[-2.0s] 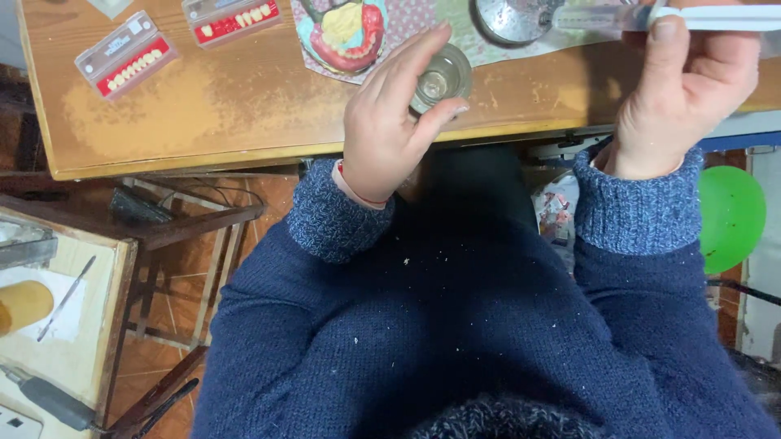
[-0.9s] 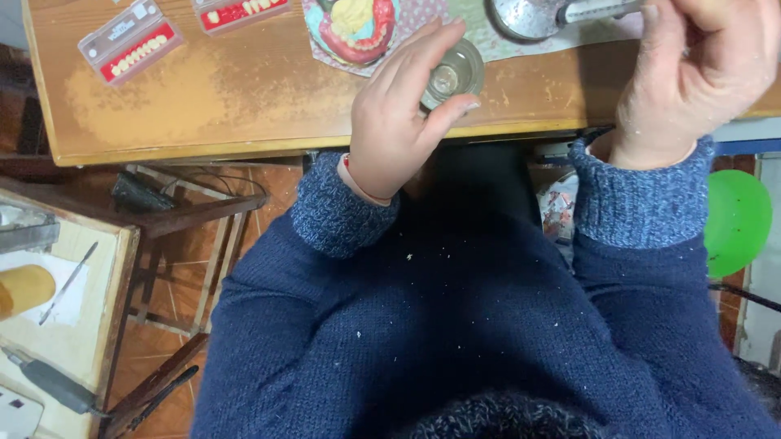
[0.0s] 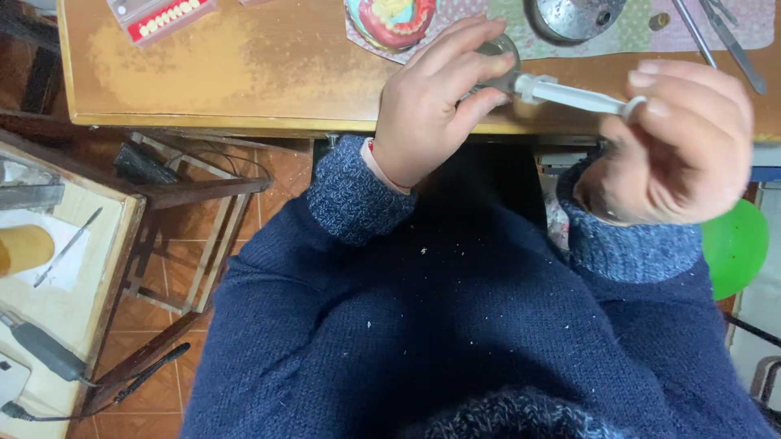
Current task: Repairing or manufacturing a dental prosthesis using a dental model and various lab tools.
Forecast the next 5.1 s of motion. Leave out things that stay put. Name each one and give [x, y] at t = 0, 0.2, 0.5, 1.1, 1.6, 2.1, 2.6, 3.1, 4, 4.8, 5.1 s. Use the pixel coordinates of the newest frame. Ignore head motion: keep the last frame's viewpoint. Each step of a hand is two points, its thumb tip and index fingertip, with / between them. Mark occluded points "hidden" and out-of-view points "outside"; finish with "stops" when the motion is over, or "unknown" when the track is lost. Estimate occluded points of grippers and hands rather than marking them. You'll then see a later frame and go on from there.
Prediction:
plastic syringe with white plunger: [543, 89] [548, 89] [568, 84] [705, 36] [713, 32] [707, 16] [683, 17] [574, 76] [563, 96] [715, 28] [710, 18]
left hand: [499, 96]/[505, 60] [497, 96]/[504, 60] [504, 97]/[500, 55] [507, 98]/[499, 26] [506, 99]/[498, 28] [508, 102]/[500, 33] [511, 101]/[501, 33] [510, 98]/[509, 34] [504, 101]/[502, 66] [506, 101]/[498, 23] [509, 103]/[500, 25]
right hand: [596, 114]/[646, 105] [603, 126]/[684, 96] [551, 94]/[589, 69] [713, 39]/[744, 28] [719, 40]/[759, 27] [705, 28]/outside [714, 7]/[739, 7] [592, 78]/[633, 73] [592, 138]/[684, 84] [713, 37]/outside [696, 30]/outside

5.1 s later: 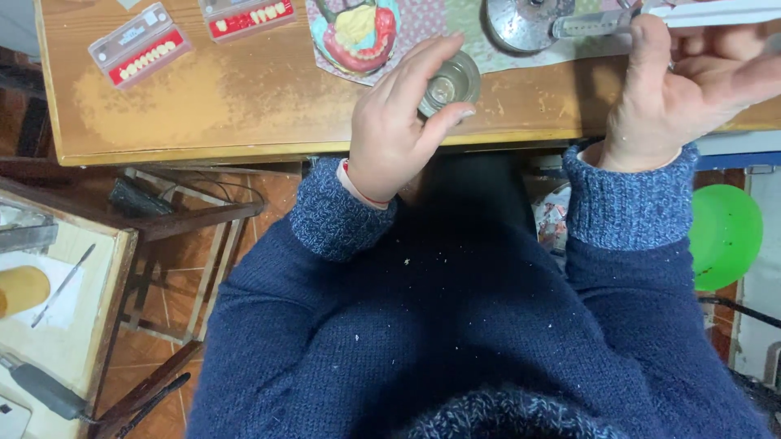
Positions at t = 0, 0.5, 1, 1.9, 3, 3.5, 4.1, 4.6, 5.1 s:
plastic syringe with white plunger: [653, 17] [625, 21] [522, 86] [498, 116] [675, 40] [640, 24] [619, 26] [508, 113] [500, 115]
small glass jar: [449, 83] [449, 83] [451, 82] [468, 98] [462, 92] [462, 93] [462, 93] [472, 98] [470, 99]
left hand: [471, 110]/[452, 39] [470, 109]/[452, 40] [475, 108]/[452, 33] [480, 130]/[483, 84] [482, 122]/[464, 64] [482, 123]/[467, 65] [481, 122]/[468, 64] [489, 133]/[482, 69] [486, 134]/[483, 70]
right hand: [643, 29]/outside [647, 10]/[667, 11] [542, 86]/[563, 74] [548, 167]/[502, 133] [676, 56]/[702, 53] [648, 47]/[769, 7] [654, 43]/[657, 37] [522, 140]/[524, 116] [550, 165]/[507, 126]

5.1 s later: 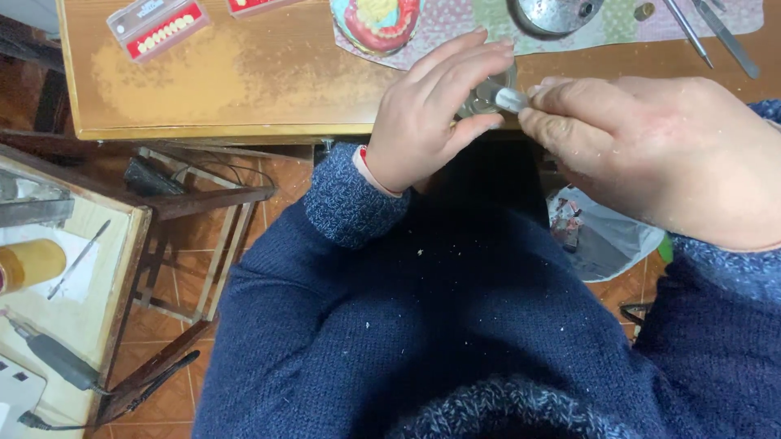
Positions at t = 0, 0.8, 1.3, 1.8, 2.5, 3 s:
plastic syringe with white plunger: [519, 104] [683, 47] [660, 20] [658, 25] [654, 33] [527, 102]
left hand: [503, 124]/[502, 57] [500, 115]/[493, 49] [487, 106]/[483, 33] [489, 105]/[483, 32] [491, 107]/[491, 37] [488, 119]/[506, 52]
right hand: [569, 157]/[525, 116] [637, 71]/[651, 56] [712, 50]/[704, 47] unknown

